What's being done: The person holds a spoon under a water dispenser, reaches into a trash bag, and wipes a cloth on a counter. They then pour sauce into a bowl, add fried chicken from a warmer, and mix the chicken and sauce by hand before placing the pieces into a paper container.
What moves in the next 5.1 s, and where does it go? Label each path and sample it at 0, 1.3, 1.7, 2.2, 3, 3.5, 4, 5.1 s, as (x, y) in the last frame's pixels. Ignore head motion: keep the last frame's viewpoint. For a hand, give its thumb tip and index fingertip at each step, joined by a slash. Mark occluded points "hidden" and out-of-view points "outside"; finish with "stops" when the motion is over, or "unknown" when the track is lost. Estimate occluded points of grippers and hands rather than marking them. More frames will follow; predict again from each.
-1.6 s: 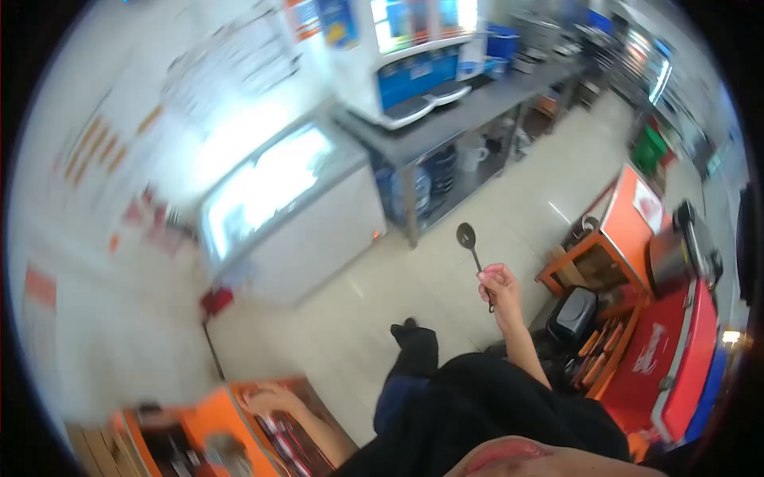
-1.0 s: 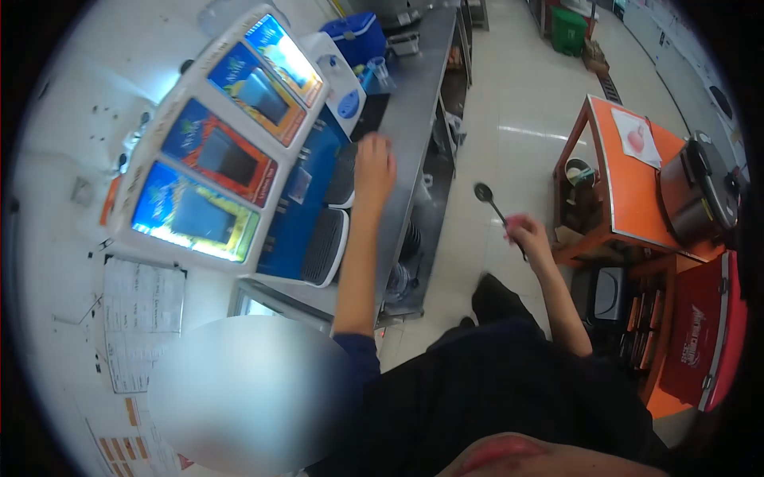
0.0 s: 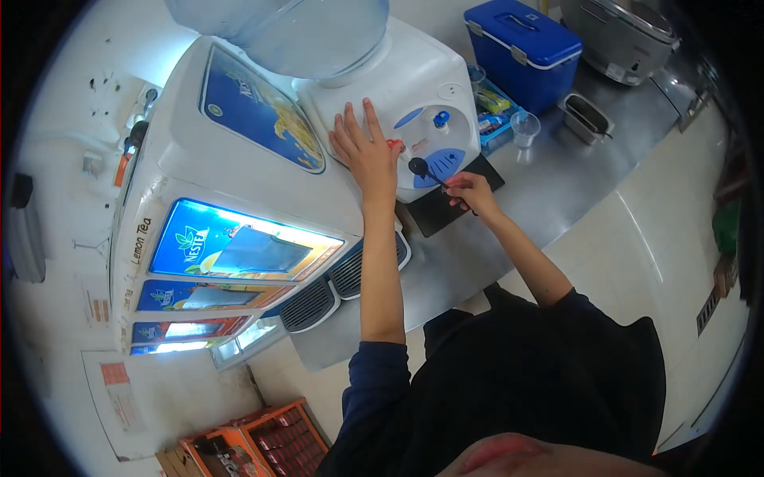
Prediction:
black plastic spoon: (441, 184) (441, 183) (450, 221) (381, 417) outside outside hidden outside
black trash bag: outside outside outside outside outside outside outside (438, 466)
left hand: (400, 145)/(367, 101) (398, 142)/(368, 113) (439, 363)/(441, 322) (450, 452)/(428, 448) outside outside outside outside
right hand: (449, 191)/(448, 184) (450, 189)/(447, 181) (451, 225)/(446, 217) (385, 418)/(379, 413) outside outside outside outside

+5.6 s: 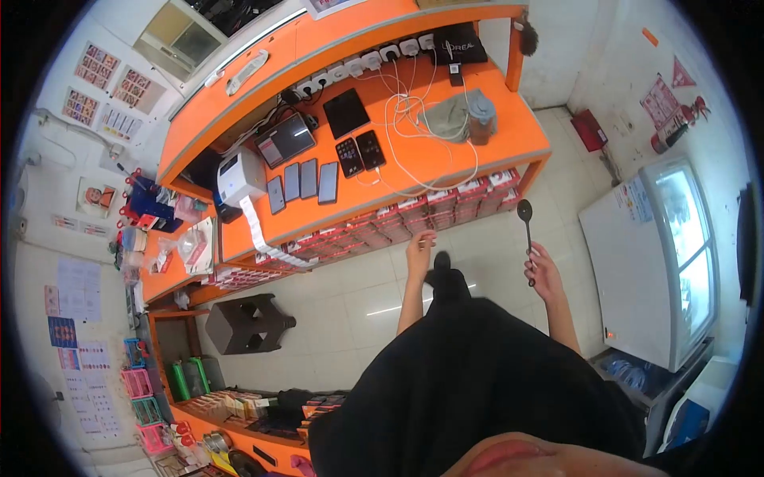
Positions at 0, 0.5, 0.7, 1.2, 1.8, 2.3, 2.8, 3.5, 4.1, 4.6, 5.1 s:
black plastic spoon: (529, 241) (482, 103) (453, 92) (401, 154) (397, 433) (402, 448) (404, 416) (409, 418) (413, 420) (418, 429) (419, 435)
black trash bag: (328, 398) (328, 398) (328, 398) (328, 398) (328, 398) (328, 398) (410, 443) (417, 433) (418, 431) (412, 438) (417, 433)
left hand: (430, 236)/(431, 233) (428, 75)/(433, 60) (416, 82)/(424, 63) (359, 183)/(351, 153) (397, 446)/(380, 453) (400, 465)/(393, 465) (407, 434)/(402, 430) (422, 428)/(419, 429) (432, 434)/(421, 435) (418, 445)/(423, 447) (422, 439)/(422, 438)
right hand: (531, 255)/(529, 242) (491, 121)/(490, 110) (465, 107)/(463, 97) (427, 158)/(413, 149) (412, 420)/(400, 427) (409, 446)/(404, 445) (407, 415)/(405, 415) (404, 420)/(401, 422) (413, 415)/(413, 417) (418, 423)/(416, 425) (422, 430)/(418, 433)

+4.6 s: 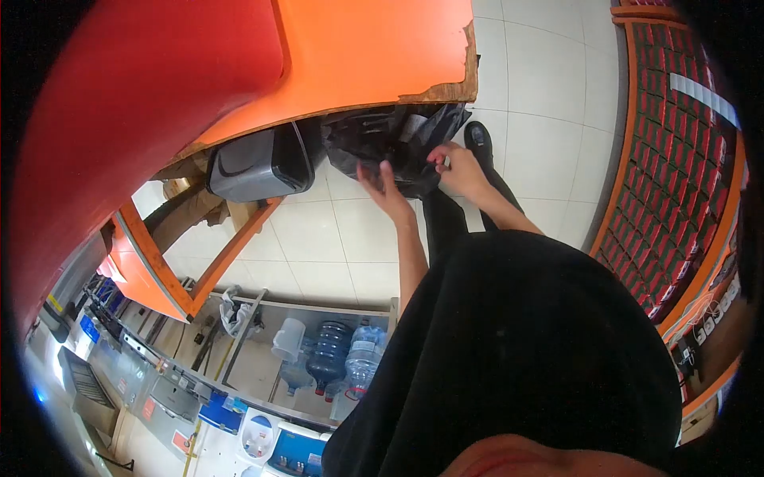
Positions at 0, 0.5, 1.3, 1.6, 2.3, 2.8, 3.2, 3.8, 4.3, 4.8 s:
black plastic spoon: (421, 163) (411, 172) hidden hidden (547, 227) (637, 388) (643, 387) (678, 353) (680, 339) (684, 342)
black trash bag: (392, 143) (392, 144) (392, 149) (395, 147) (417, 133) stops
left hand: (380, 167)/(358, 165) (392, 169)/(387, 164) (384, 169)/(386, 165) (380, 163)/(388, 162) (389, 310)/(379, 289) (625, 232)/(632, 202) (686, 346)/(687, 343) (694, 332)/(691, 328) (689, 339)/(687, 341) (689, 334)/(686, 336)
right hand: (441, 168)/(433, 160) (430, 183)/(421, 172) (436, 189)/(422, 175) (439, 193)/(431, 173) (551, 258)/(537, 240) (625, 397)/(632, 386) (636, 393)/(642, 385) (675, 358)/(675, 353) (676, 344)/(678, 340) (681, 346)/(681, 343)

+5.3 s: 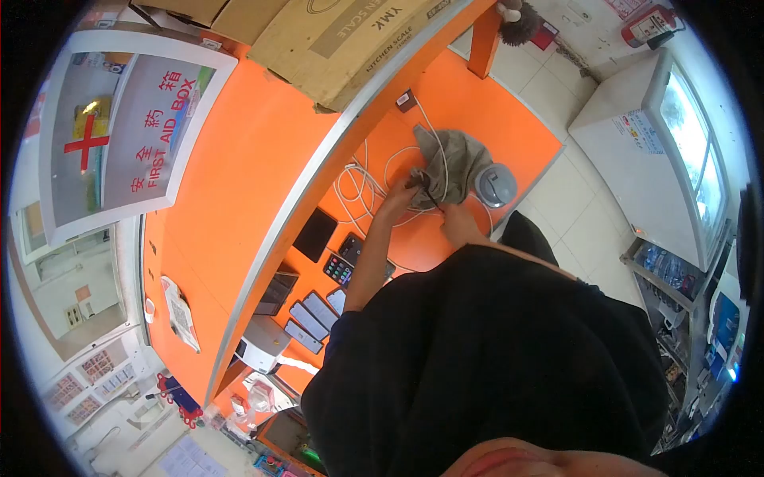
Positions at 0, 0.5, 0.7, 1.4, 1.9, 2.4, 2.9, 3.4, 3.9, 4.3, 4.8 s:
black plastic spoon: (433, 200) (453, 216) (467, 206) (402, 356) (386, 386) (327, 471) outside outside outside outside outside
grey-green cloth: (449, 166) (430, 162) (426, 168) (426, 168) hidden hidden hidden hidden hidden hidden hidden
left hand: (422, 185)/(426, 179) (395, 172)/(392, 159) (371, 226)/(349, 221) (507, 401)/(501, 400) (433, 434)/(438, 423) outside outside outside outside outside outside
right hand: (448, 219)/(440, 204) (463, 232)/(453, 228) (479, 239)/(472, 225) (394, 422)/(384, 417) (391, 384)/(390, 385) (332, 471)/(335, 467) outside outside outside outside outside

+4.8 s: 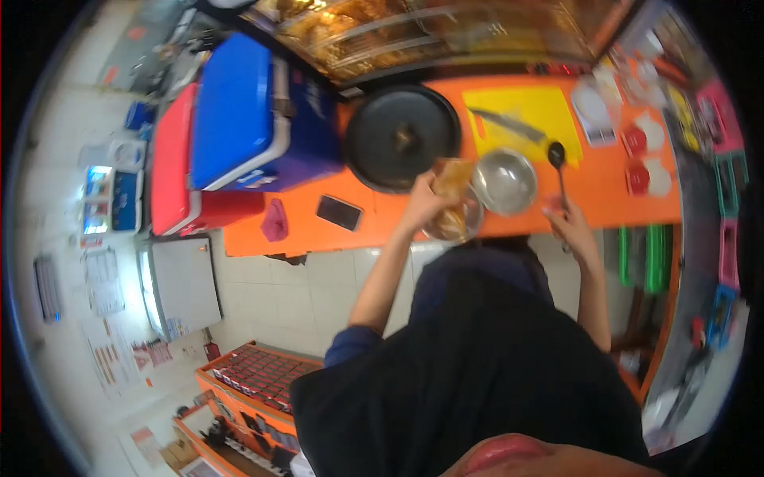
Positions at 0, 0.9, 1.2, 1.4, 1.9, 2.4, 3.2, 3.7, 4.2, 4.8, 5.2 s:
black plastic spoon: (562, 187) (535, 199) (530, 199) (527, 196) (523, 192) (519, 189) (525, 183) (527, 187) (531, 185) (523, 193) (524, 190)
plastic pouch of brown sauce: (451, 194) (505, 174) (496, 172) (497, 170) (499, 169) (501, 164) (486, 171) (490, 181) (489, 180) (503, 176) (510, 173)
left hand: (459, 198)/(458, 173) (511, 188)/(502, 155) (491, 176)/(491, 159) (490, 174)/(492, 160) (489, 175)/(496, 159) (493, 169)/(500, 154) (484, 172)/(487, 160) (501, 184)/(488, 161) (493, 182)/(485, 161) (505, 168)/(501, 157) (508, 168)/(506, 162)
right hand: (546, 209)/(547, 200) (540, 215)/(531, 216) (537, 214)/(528, 215) (532, 209)/(524, 212) (530, 205)/(523, 207) (525, 200)/(519, 204) (536, 199)/(529, 193) (543, 204)/(532, 187) (546, 197)/(538, 186) (537, 205)/(530, 197) (537, 202)/(530, 194)

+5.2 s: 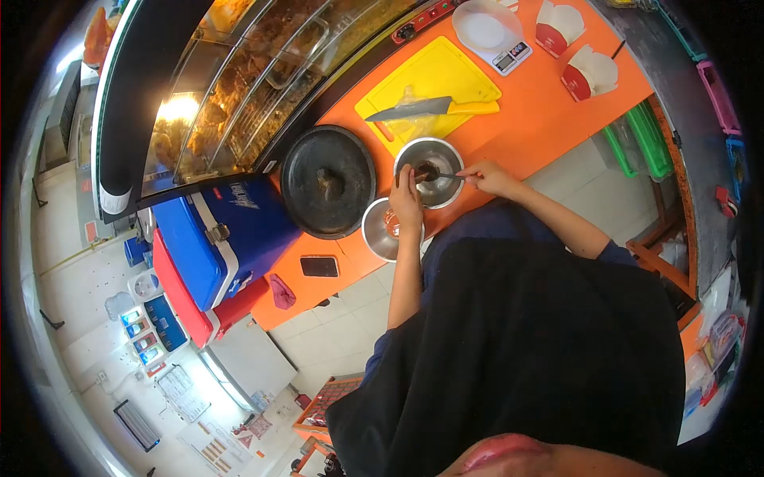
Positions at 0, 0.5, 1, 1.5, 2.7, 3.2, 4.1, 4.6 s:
black plastic spoon: (448, 175) (449, 175) (448, 175) (451, 172) (462, 165) (456, 165) (225, 10) hidden
plastic pouch of brown sauce: (415, 178) (418, 177) (417, 177) (404, 179) (402, 201) (393, 205) (142, 165) (76, 105)
left hand: (412, 173)/(409, 166) (414, 172)/(411, 162) (415, 171)/(410, 166) (403, 168)/(399, 167) (399, 196)/(401, 176) (385, 202)/(391, 180) (132, 184)/(118, 175) (62, 106)/(61, 90)
right hand: (468, 180)/(457, 175) (468, 179)/(457, 174) (469, 180)/(458, 175) (470, 178)/(457, 171) (484, 170)/(467, 160) (487, 172)/(467, 166) outside unknown

